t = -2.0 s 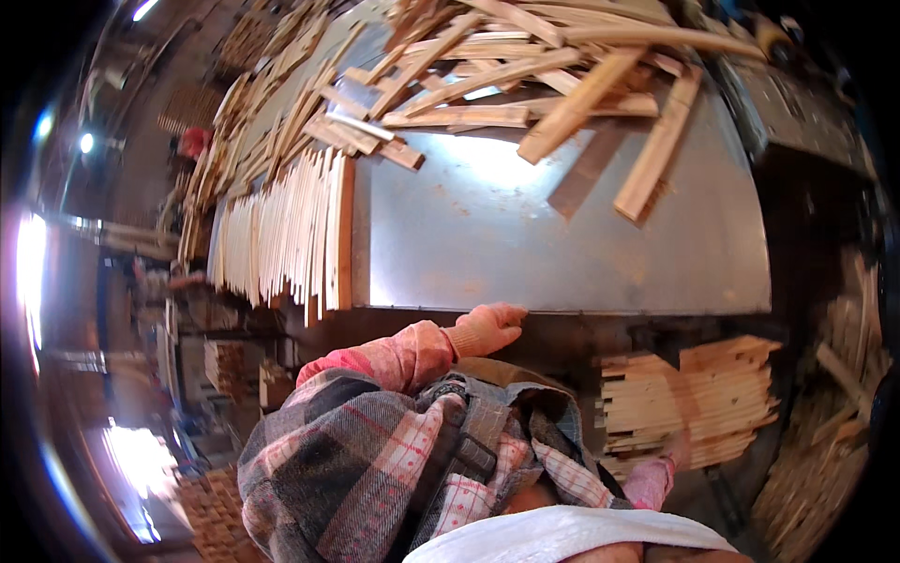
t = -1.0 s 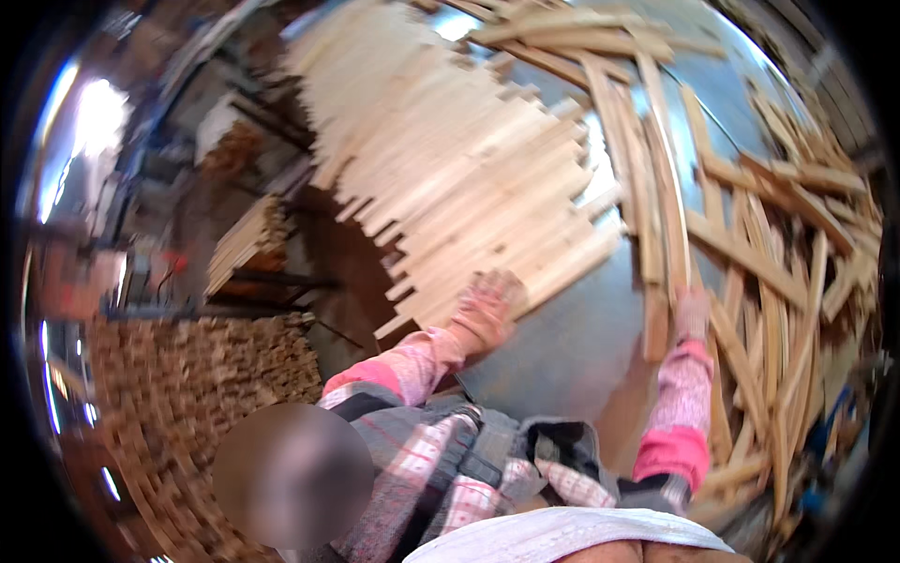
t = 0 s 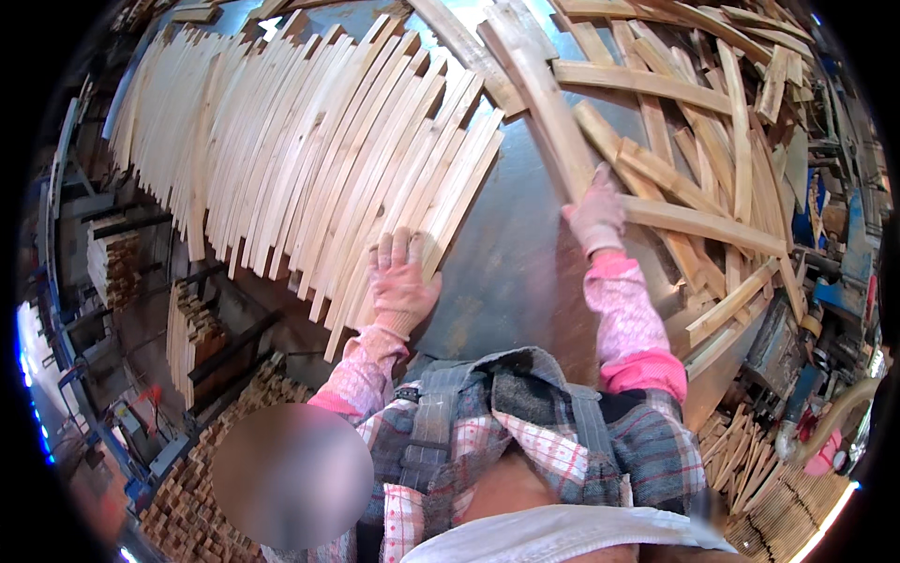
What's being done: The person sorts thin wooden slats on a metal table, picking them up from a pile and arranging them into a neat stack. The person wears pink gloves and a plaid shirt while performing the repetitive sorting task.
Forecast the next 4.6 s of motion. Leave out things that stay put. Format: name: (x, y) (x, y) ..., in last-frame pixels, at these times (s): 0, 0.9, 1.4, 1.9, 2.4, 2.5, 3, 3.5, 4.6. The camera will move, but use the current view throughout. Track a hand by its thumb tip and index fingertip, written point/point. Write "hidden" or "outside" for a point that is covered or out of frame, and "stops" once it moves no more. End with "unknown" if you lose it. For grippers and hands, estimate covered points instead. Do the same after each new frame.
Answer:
pair of pale wooden slats: (541, 106) (497, 269) (481, 222) (481, 222) (481, 222) (481, 222) (481, 222) hidden hidden
pair of narrow wooden slats: hidden hidden (591, 178) (588, 175) (594, 252) (576, 268) (506, 246) stops
flat tan wooden slat: hidden hidden hidden hidden (631, 288) (631, 288) (583, 295) (661, 240) hidden
left hand: (437, 278)/(418, 234) (501, 297)/(476, 244) (460, 281)/(448, 237) (449, 288)/(436, 245) (452, 286)/(438, 244) (456, 284)/(439, 241) (498, 290)/(497, 245) (486, 280)/(486, 245) (477, 289)/(477, 256)
right hand: (570, 210)/(606, 168) (467, 366)/(463, 349) (544, 227)/(559, 188) (596, 217)/(612, 185) (579, 250)/(581, 241) (566, 253)/(562, 254) (562, 285)/(600, 263) (644, 275)/(667, 252) (631, 162)/(640, 173)

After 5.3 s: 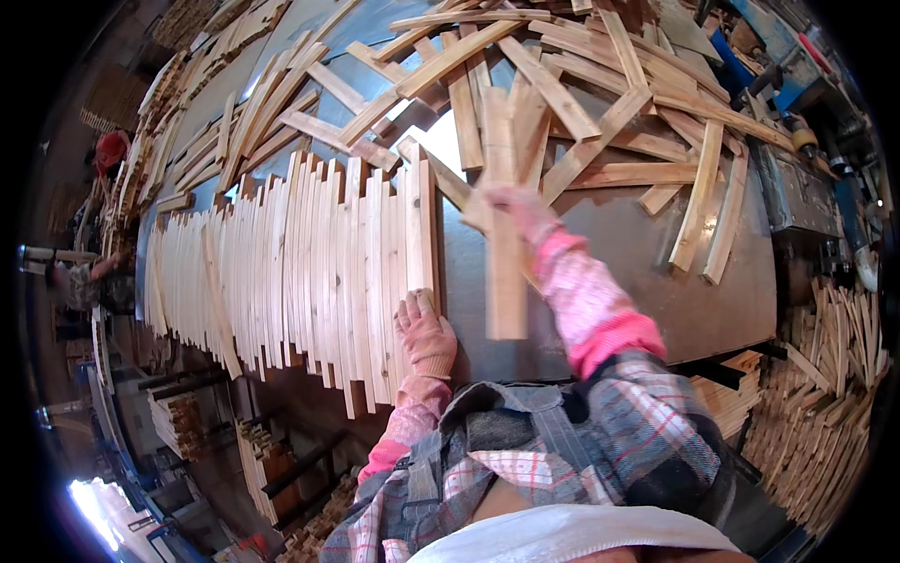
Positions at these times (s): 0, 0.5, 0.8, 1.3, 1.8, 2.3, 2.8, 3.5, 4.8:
row of aligned wooden slats: (295, 274) (295, 274) (295, 274) (295, 274) (295, 274) (287, 295) (268, 300) (237, 285) (224, 272)
wide wooden slat: (503, 214) (552, 298) (565, 295) (489, 248) (439, 289) (414, 293) (366, 319) (309, 301) (304, 223)
pale wooden slat: hidden (542, 261) (520, 280) (462, 252) (419, 288) (434, 297) (434, 297) (434, 297) hidden
left hand: (440, 320)/(419, 291) (528, 274)/(527, 270) (529, 294)/(529, 280) (489, 356)/(460, 326) (450, 388)/(426, 368) (379, 399)/(388, 400) (339, 400)/(349, 399) (273, 381)/(287, 379) (428, 119)/(410, 115)
right hand: (489, 198)/(490, 194) (563, 316)/(554, 315) (572, 311)/(574, 311) (484, 253)/(498, 252) (431, 303)/(453, 296) (419, 275)/(453, 272) (392, 309)/(414, 306) (307, 296)/(330, 292) (553, 104)/(557, 79)

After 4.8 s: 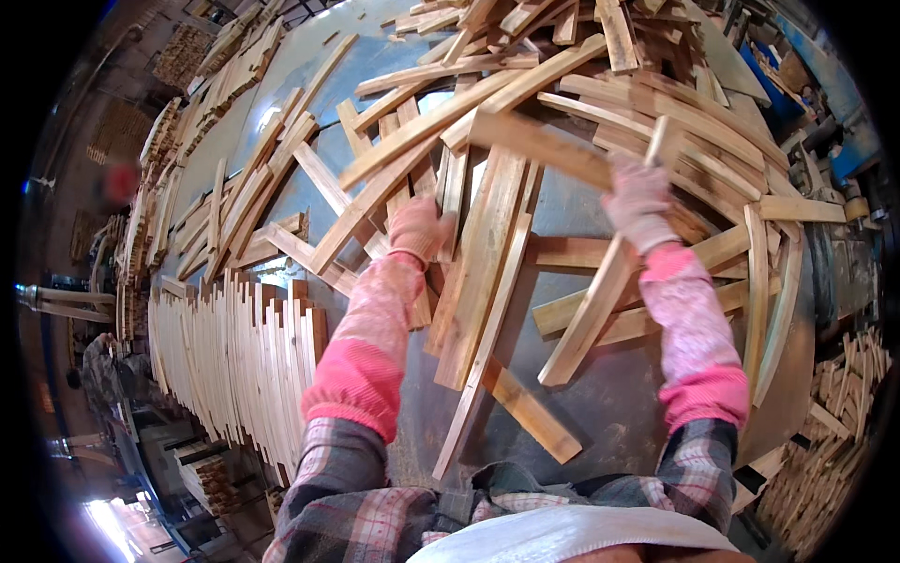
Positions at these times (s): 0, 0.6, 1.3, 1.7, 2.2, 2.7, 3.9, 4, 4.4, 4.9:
long tan wooden slat: (562, 155) (612, 332) (577, 368) hidden hidden hidden hidden hidden hidden hidden
pale-edged wooden slat: (454, 176) (456, 271) (479, 368) (479, 368) (485, 363) (508, 382) (423, 463) (427, 456) (377, 407) (354, 391)
thick wooden slats: (422, 129) (422, 129) (422, 129) (422, 129) (422, 200) (402, 406) (358, 444) (349, 439) (340, 417) (325, 392)
left hand: (453, 216)/(430, 206) (436, 306)/(452, 303) (530, 482)/(537, 432) (363, 247)/(334, 218) (415, 243)/(398, 234) (390, 390)/(423, 391) (372, 477)/(353, 452) (363, 457)/(336, 432) (342, 412)/(328, 389) (369, 418)/(349, 388)
right hand: (611, 197)/(617, 159) (639, 269)/(620, 265) (561, 445)/(566, 429) outside (491, 371)/(534, 336) (525, 342)/(533, 332) (459, 503)/(467, 467) (468, 508)/(480, 473) (374, 429)/(396, 409) (386, 376)/(415, 359)

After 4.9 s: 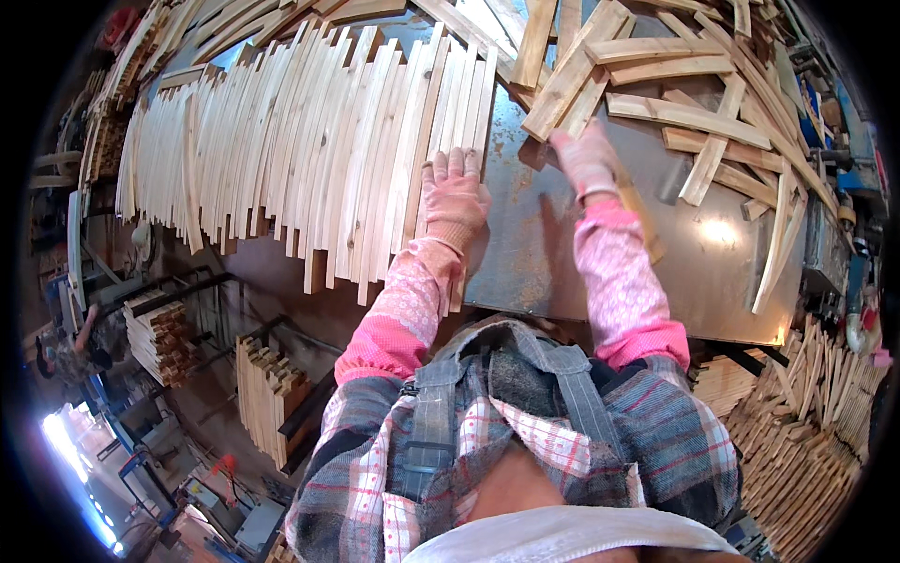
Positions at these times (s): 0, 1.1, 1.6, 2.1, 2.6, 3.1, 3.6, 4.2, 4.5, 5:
light wooden slats: (574, 70) (532, 41) (577, 41) (608, 102) (634, 70) (645, 95) (624, 74) (497, 182) (497, 171) (497, 171)
brownish wooden slat: hidden hidden (543, 18) (543, 18) outside (597, 17) (329, 92) (296, 169) stops
smooth pale wooden slat: hidden hidden hidden (688, 176) (688, 176) (688, 176) (688, 176) (688, 176) (672, 142) (527, 176)
left hand: (482, 190)/(468, 151) (474, 207)/(457, 164) (478, 202)/(463, 159) (531, 107)/(507, 105) (583, 56)/(574, 55) (584, 100)/(604, 72) (320, 148)/(308, 136) (518, 183)/(506, 130) (502, 184)/(506, 142) (516, 170)/(493, 126)
right hand: (553, 132)/(574, 131) (530, 118)/(551, 129) (627, 100)/(616, 104) (618, 216)/(636, 205) (621, 183)/(654, 155) (612, 218)/(638, 175) (615, 162)/(653, 139) (486, 275)/(491, 257) (682, 220)/(706, 212) (516, 248)/(518, 223)

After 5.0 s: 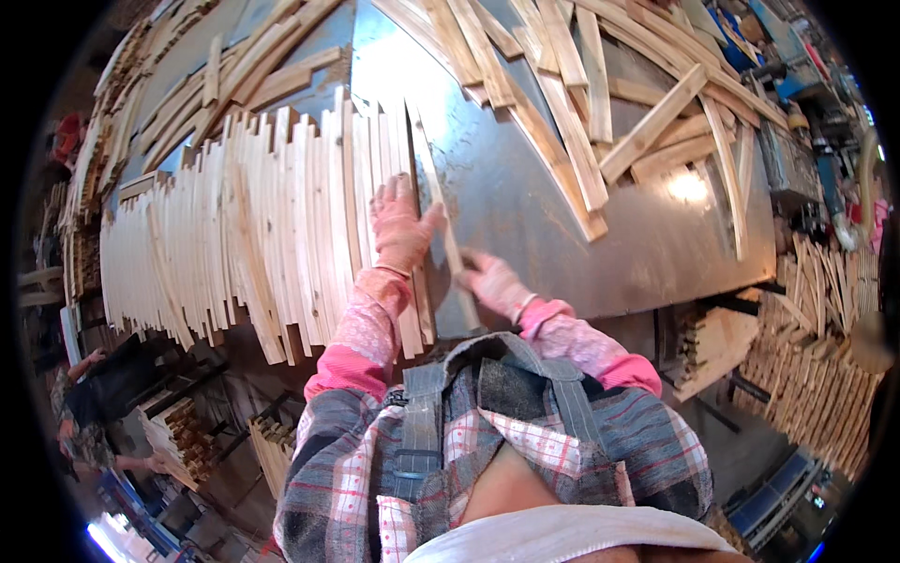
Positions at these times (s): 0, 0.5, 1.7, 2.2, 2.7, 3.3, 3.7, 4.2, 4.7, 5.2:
smooth pale wooden slat: (443, 211) (416, 188) (410, 194) hidden hidden hidden hidden hidden hidden hidden
yellowish wooden slat: (481, 49) (481, 49) (446, 195) (387, 189) (419, 189) (763, 265) (741, 331) hidden hidden hidden
light tan wooden slat: hidden (478, 26) (489, 183) (432, 197) (403, 212) hidden hidden hidden hidden hidden
straight pale wooden slat: hidden hidden hidden hidden hidden (531, 92) (531, 83) (475, 113) (520, 164) (483, 194)
bark-streaked wooden slat: hidden hidden hidden hidden hidden hidden hidden hidden (510, 97) (451, 89)
left hand: (436, 208)/(404, 175) (430, 219)/(413, 183) (453, 214)/(464, 204) (376, 238)/(436, 197) (414, 206)/(456, 182) (465, 137)/(444, 135) (507, 155)/(480, 152) (481, 182)/(478, 175) (537, 256)/(537, 249) (494, 305)/(504, 290)
right hand: (458, 279)/(456, 255) (494, 93)/(512, 71) (522, 286)/(507, 265) (451, 331)/(455, 302) (466, 285)/(458, 272) (704, 296)/(706, 294) (702, 337)/(700, 342) (719, 314)/(721, 316) (577, 180)/(590, 139) (541, 107)/(544, 95)

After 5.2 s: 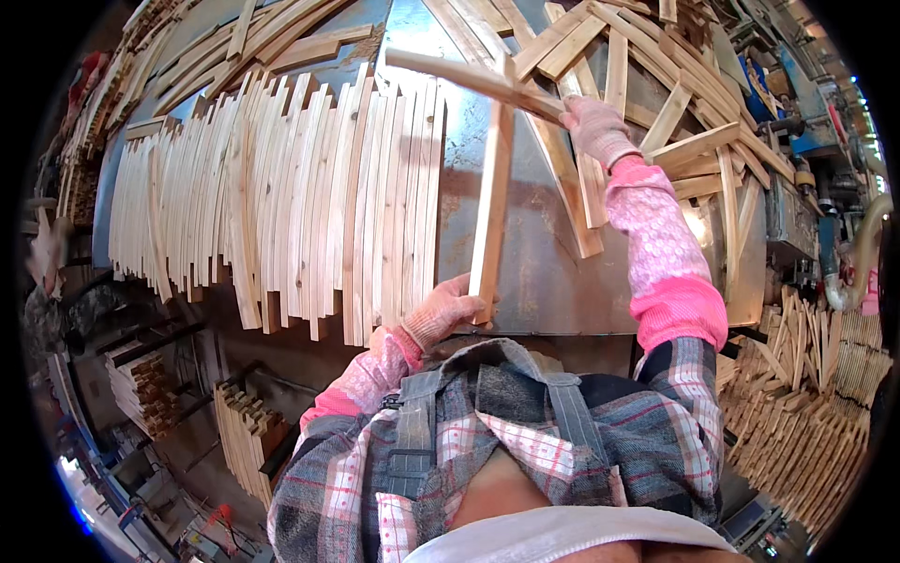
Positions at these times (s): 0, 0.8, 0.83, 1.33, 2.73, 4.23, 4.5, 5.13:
straight pale wooden slat: (492, 190) (457, 184) (454, 182) (456, 187) (446, 175) hidden hidden hidden
bark-streaked wooden slat: (481, 82) (521, 171) (529, 160) hidden hidden hidden hidden hidden
long pale wooden slat: hidden hidden hidden (466, 36) (461, 19) (653, 41) (626, 65) (670, 128)
thin knotty wooden slat: hidden hidden hidden hidden hidden (558, 33) (562, 28) (560, 77)
left hand: (484, 302)/(495, 290) (463, 292)/(465, 303) (465, 293)/(465, 302) (468, 303)/(461, 303) (454, 203)/(437, 165) (525, 80)/(505, 51) (551, 82)/(518, 61) (532, 104)/(528, 110)
right hand: (565, 117)/(569, 107) (527, 261)/(528, 250) (541, 237)/(540, 228) (497, 134)/(512, 121) (480, 81)/(501, 59) (652, 93)/(661, 74) (672, 152)/(674, 115) (664, 217)/(658, 210)

